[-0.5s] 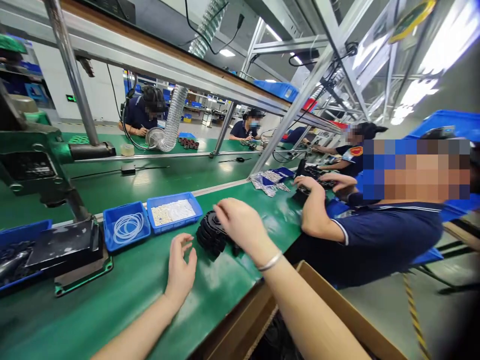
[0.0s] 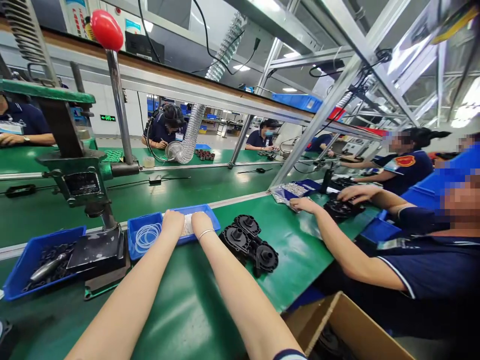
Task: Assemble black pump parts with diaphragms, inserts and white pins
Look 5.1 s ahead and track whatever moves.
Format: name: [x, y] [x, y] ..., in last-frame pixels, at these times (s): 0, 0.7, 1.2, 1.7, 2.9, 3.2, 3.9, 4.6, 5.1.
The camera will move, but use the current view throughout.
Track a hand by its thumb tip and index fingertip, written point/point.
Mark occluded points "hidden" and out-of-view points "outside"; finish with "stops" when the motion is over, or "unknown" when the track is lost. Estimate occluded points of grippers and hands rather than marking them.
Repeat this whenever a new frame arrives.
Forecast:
white pin: hidden hidden [263, 243] [189, 331] [167, 341] [170, 331] [153, 346] [208, 333] [194, 336]
small cream insert: hidden hidden hidden outside [151, 352] [150, 349] [145, 346] hidden hidden
left hand: [189, 219]/[185, 214] [188, 216]/[185, 215] [190, 297]/[186, 290] outside [152, 356]/[154, 348] [149, 349]/[151, 344] [146, 346]/[148, 343] outside/[180, 337] outside/[188, 339]
right hand: [187, 223]/[191, 216] [191, 217]/[194, 216] [260, 247]/[251, 253] [187, 348]/[192, 354] [169, 349]/outside [166, 336]/[166, 337] [157, 348]/[157, 353] [212, 335]/[209, 337] [286, 274]/[279, 268]

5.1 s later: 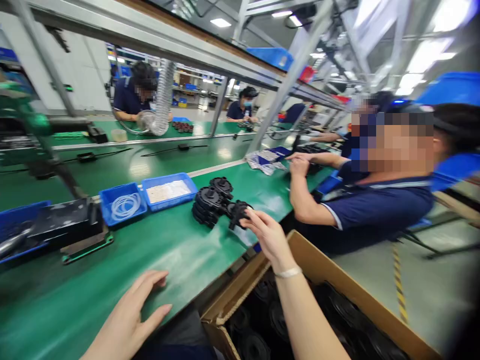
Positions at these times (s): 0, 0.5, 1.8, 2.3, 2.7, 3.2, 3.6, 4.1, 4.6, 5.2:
black pump cover: [239, 212] [167, 255] [113, 278] [111, 282] [124, 273] [141, 289] [144, 281] [145, 281] [146, 282] [148, 278]
white pin: [172, 267] [160, 270] [108, 281] [113, 280] [126, 276] [131, 304] [135, 296] stops
small cream insert: hidden hidden [104, 280] [112, 274] [119, 270] [133, 291] [138, 283] stops
black metal block: [64, 222] [64, 222] [64, 222] [64, 222] [64, 222] [64, 222] [81, 215] stops
left hand: [167, 303]/[171, 273] [163, 300]/[151, 247] [83, 296]/[98, 261] [99, 298]/[105, 258] [103, 277]/[114, 255] [114, 277]/[126, 264] [88, 230]/[95, 196] [90, 230]/[96, 195] [91, 228]/[97, 194] [98, 228]/[94, 189]
right hand: [252, 215]/[248, 213] [158, 278]/[158, 283] [107, 282]/[114, 297] [117, 282]/[118, 298] [121, 259]/[133, 273] [128, 264]/[115, 278] [131, 262]/[122, 269] [128, 262]/[120, 270] [128, 262]/[120, 271] [127, 268]/[121, 271]

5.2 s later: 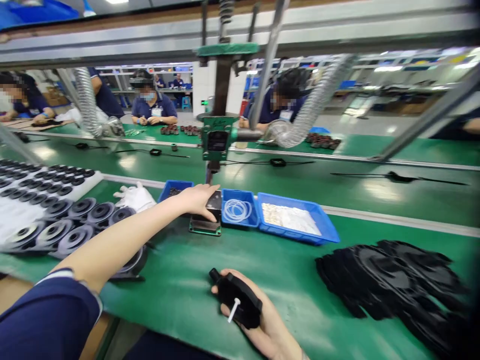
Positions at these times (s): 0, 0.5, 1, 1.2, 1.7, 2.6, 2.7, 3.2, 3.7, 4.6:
black pump cover: [239, 299] [239, 282] [246, 259] [241, 252] [208, 252] [205, 268] [205, 267] [205, 268] [205, 268] [208, 195]
white pin: [233, 311] [231, 288] [236, 264] [229, 260] hidden hidden hidden hidden hidden hidden
small cream insert: [237, 301] [236, 282] [243, 260] hidden hidden hidden hidden hidden hidden hidden
pump housing with gray diaphragm: [131, 262] [126, 256] [183, 276] [200, 269] [198, 273] [190, 271] [189, 271] [190, 273] [189, 273] [194, 201]
left hand: [215, 221]/[220, 187] [126, 275]/[133, 229] [184, 305]/[190, 251] [202, 302]/[209, 246] [202, 300]/[205, 244] [198, 299]/[205, 247] [198, 299]/[205, 246] [198, 300]/[205, 246] [198, 301]/[206, 247] [205, 222]/[207, 189]
right hand: [235, 279]/[225, 274] [247, 270]/[230, 264] [252, 251]/[238, 243] [246, 238]/[236, 237] [208, 243]/[204, 241] [202, 266]/[202, 251] stops

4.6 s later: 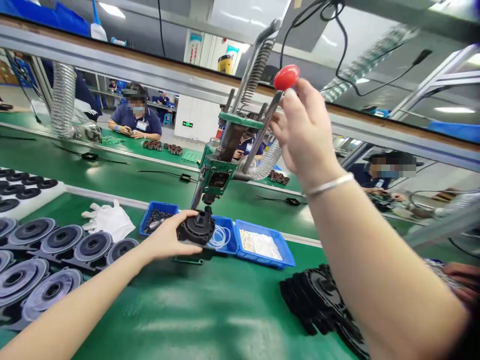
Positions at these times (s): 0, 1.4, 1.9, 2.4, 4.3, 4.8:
black pump cover: [200, 225] [202, 218] [209, 297] [209, 296] [444, 335] [438, 300]
pump housing with gray diaphragm: [192, 234] [197, 226] [200, 311] [199, 313] [421, 339] [430, 306]
left hand: [198, 254]/[199, 218] [201, 244]/[199, 211] [207, 340]/[201, 272] [203, 342]/[204, 275] unknown

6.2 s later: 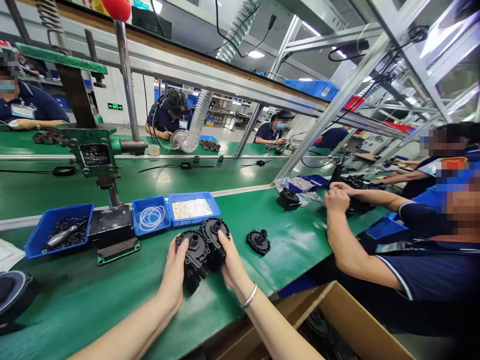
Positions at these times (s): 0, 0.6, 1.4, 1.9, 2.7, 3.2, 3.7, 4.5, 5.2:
stack of black pump covers: [192, 257] [194, 251] [201, 253] [195, 255] [187, 243] [188, 249] [187, 245] [196, 235] [200, 235]
stack of black pump covers: [215, 240] [219, 236] [225, 238] [220, 236] [228, 235] [234, 231] [233, 229] [234, 230] [237, 229]
left hand: [185, 238]/[184, 234] [189, 233]/[189, 231] [195, 236]/[196, 235] [199, 234]/[198, 234] [202, 229]/[194, 225] [217, 240]/[199, 230] [211, 237]/[195, 222] [209, 251]/[209, 225] [199, 260]/[199, 235]
right hand: [220, 232]/[216, 224] [222, 233]/[221, 222] [227, 235]/[222, 228] [222, 232]/[219, 226] [240, 228]/[231, 226] [246, 225]/[238, 223] [243, 223]/[236, 221] [245, 221]/[243, 221] [260, 235]/[262, 235]

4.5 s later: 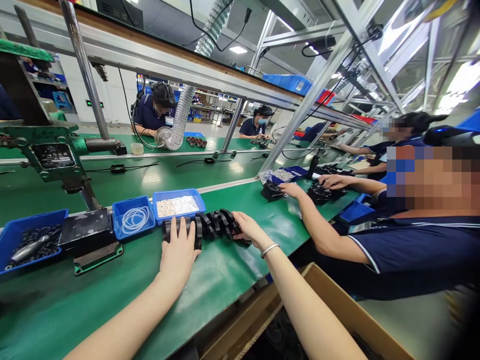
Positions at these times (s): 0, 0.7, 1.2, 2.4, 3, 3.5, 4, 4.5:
black pump cover: [244, 236] [247, 233] [203, 272] [152, 297] stops
white pin: hidden hidden hidden hidden [175, 207] [141, 268] [124, 283] [134, 280]
small cream insert: hidden hidden hidden hidden [161, 229] [124, 280] [119, 285] [138, 272]
left hand: [195, 247]/[194, 222] [185, 257]/[184, 232] [180, 306]/[173, 252] [164, 206]/[166, 213] [158, 223]/[157, 223] [124, 275]/[129, 278] [118, 277]/[123, 294] [133, 276]/[128, 293]
right hand: [229, 215]/[228, 215] [244, 227]/[246, 227] [206, 267]/[204, 264] [177, 202]/[176, 203] [173, 209]/[175, 210] [138, 269]/[142, 271] [126, 285]/[126, 289] [130, 287]/[138, 293]

